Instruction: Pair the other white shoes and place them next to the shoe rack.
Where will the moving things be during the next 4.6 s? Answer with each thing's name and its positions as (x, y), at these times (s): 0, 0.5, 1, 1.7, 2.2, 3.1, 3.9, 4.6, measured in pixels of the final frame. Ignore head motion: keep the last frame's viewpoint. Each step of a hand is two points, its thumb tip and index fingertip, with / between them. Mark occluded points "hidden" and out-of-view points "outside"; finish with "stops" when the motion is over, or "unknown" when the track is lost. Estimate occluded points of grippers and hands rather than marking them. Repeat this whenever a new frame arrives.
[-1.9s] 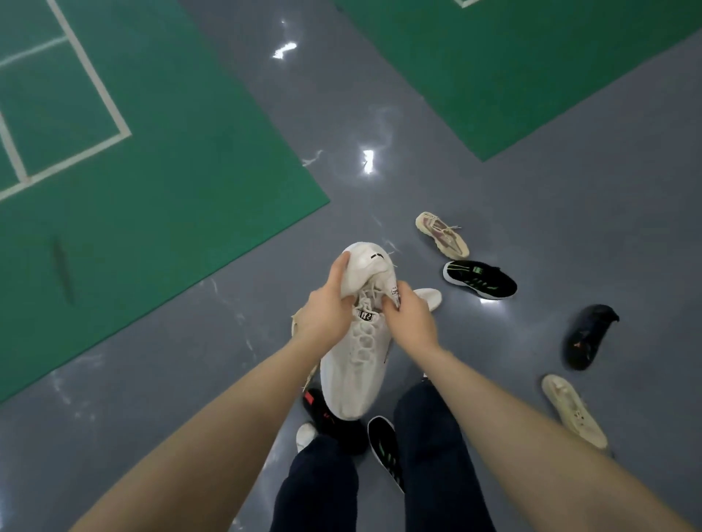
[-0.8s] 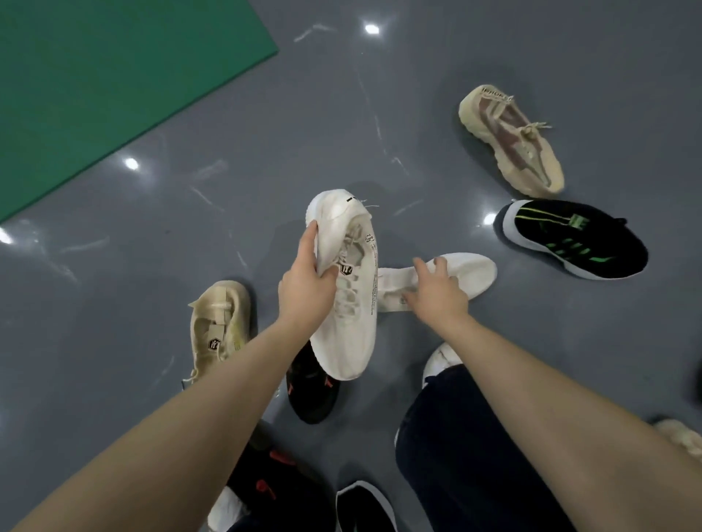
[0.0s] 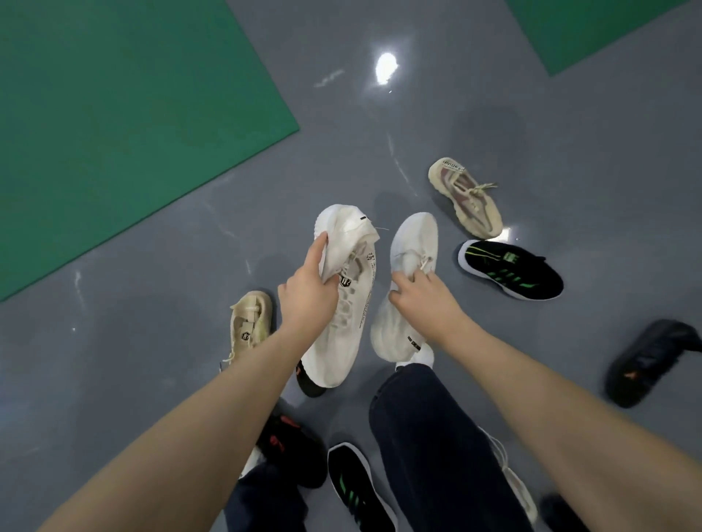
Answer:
white knit sneaker: (340, 296) (344, 302) hidden hidden hidden hidden hidden outside
white knit sneaker: (405, 287) (444, 308) hidden hidden hidden hidden hidden outside
left hand: (332, 272)/(326, 230) (330, 251)/(320, 177) unknown
right hand: (438, 325)/(421, 317) (482, 361)/(459, 355) outside unknown

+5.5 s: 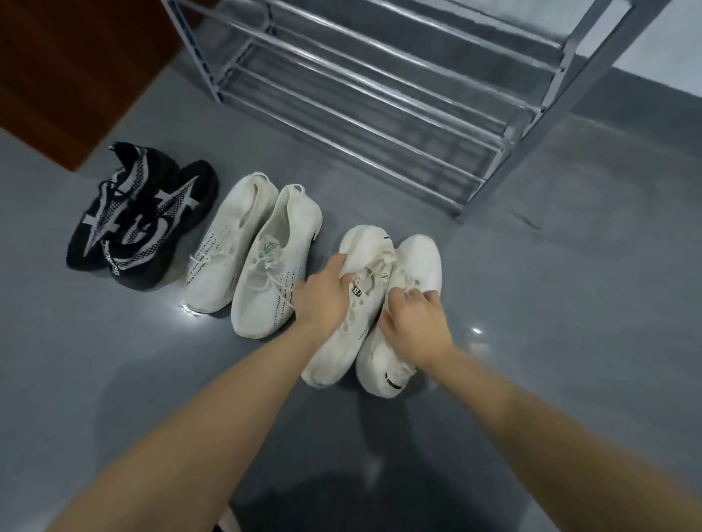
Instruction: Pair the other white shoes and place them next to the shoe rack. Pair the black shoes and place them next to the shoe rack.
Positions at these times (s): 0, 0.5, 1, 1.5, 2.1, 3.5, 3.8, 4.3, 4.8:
white knit sneaker: (351, 306) (352, 299) (365, 295) (339, 301) (339, 301) hidden hidden hidden hidden
left hand: (346, 271)/(342, 257) (340, 265)/(341, 256) (364, 274)/(355, 250) (318, 263)/(314, 240) unknown
right hand: (387, 311)/(397, 317) (403, 325)/(390, 303) (421, 317)/(397, 308) (379, 293)/(375, 280) unknown

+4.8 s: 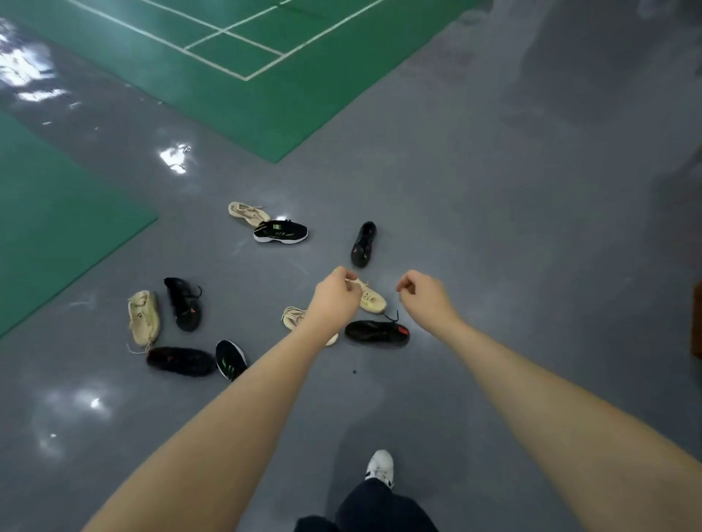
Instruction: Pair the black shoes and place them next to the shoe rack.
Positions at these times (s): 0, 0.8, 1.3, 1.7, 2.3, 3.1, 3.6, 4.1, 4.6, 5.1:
black sneaker with red heel tab: (377, 332) (377, 332) (377, 332) (375, 334) (366, 307) (309, 277) (253, 293) (128, 340) (7, 352) (34, 293)
left hand: (352, 282)/(355, 277) (356, 252)/(360, 254) (362, 300)/(363, 300) (366, 335)/(366, 328) (356, 305)/(358, 301) (289, 277)/(292, 267) (225, 303)/(224, 284) (77, 348)/(80, 324) outside outside
right hand: (407, 290)/(397, 293) (394, 260)/(392, 262) (385, 310)/(384, 308) (377, 342)/(377, 332) (372, 313)/(369, 304) (309, 276)/(310, 271) (248, 299)/(251, 294) (102, 350)/(114, 338) outside (1, 301)/(14, 292)

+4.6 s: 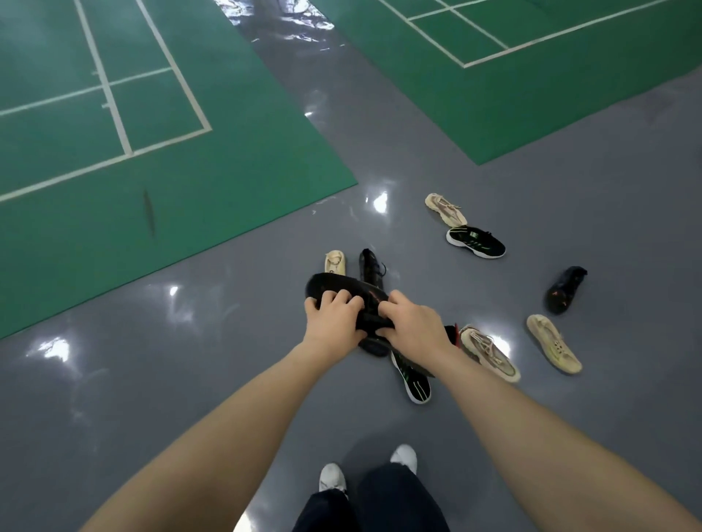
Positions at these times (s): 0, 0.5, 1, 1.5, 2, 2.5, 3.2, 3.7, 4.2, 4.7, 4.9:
black sneaker with red heel tab: (378, 313) (366, 243) (344, 240) (314, 282) (311, 307) (315, 302) (329, 233) (354, 200) (419, 255) outside outside
black sneaker with red heel tab: (372, 343) (372, 343) (372, 343) (372, 343) (361, 334) (363, 333) (375, 272) (411, 252) (461, 341) outside outside
left hand: (366, 327)/(360, 303) (354, 251)/(353, 242) (334, 244)/(336, 239) (305, 280)/(311, 278) (305, 306)/(307, 302) (309, 302)/(312, 300) (322, 231)/(331, 228) (347, 195)/(363, 189) (418, 238)/(442, 244) outside outside
right hand: (379, 326)/(386, 316) (364, 257)/(370, 250) (345, 248)/(350, 243) (313, 291)/(321, 289) (340, 321)/(348, 317) (347, 319)/(346, 317) (368, 263)/(362, 246) (404, 225)/(405, 207) (473, 307)/(483, 281) outside outside

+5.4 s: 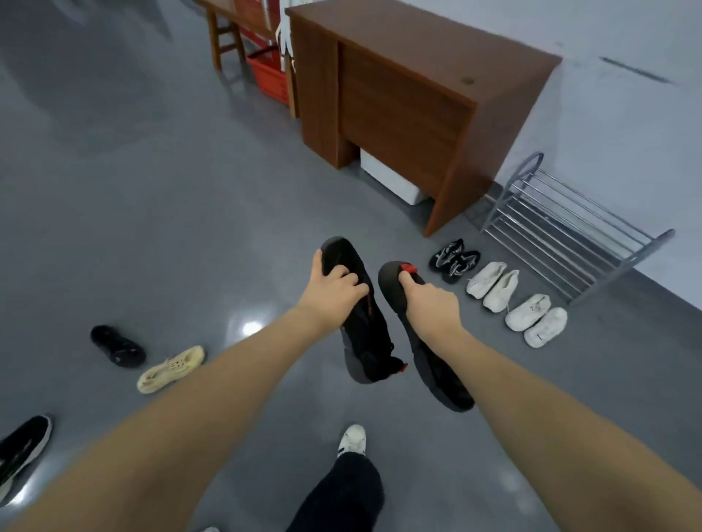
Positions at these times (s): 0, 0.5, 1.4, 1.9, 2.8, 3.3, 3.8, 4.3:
black sneaker with red heel tab: (361, 310) (430, 233) (446, 248) (423, 285) (413, 289) (413, 289) (413, 282) (412, 282)
black sneaker with red heel tab: (427, 335) (480, 248) (480, 240) (450, 286) (435, 296) (435, 296) (429, 291) (424, 294)
left hand: (345, 293)/(360, 283) (407, 221)/(420, 219) (437, 234)/(442, 234) (418, 272)/(423, 273) (423, 303)/(415, 291) (412, 297)/(408, 289) (402, 280)/(406, 274) (400, 279)/(405, 275)
right hand: (427, 298)/(410, 274) (480, 226)/(467, 208) (478, 231)/(470, 225) (449, 275)/(446, 269) (428, 300)/(429, 291) (427, 295)/(428, 291) (424, 288)/(427, 286) (419, 288)/(425, 286)

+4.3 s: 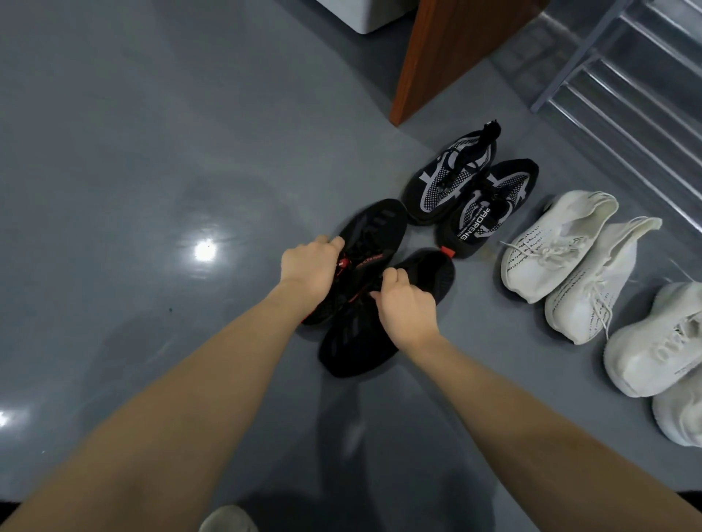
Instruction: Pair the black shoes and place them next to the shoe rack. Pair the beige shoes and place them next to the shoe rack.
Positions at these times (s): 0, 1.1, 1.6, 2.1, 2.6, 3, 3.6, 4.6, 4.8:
black sneaker with red heel tab: (354, 260) (333, 271) (333, 271) (333, 271) hidden hidden hidden hidden hidden
right hand: (373, 289)/(390, 279) (327, 68)/(319, 43) unknown

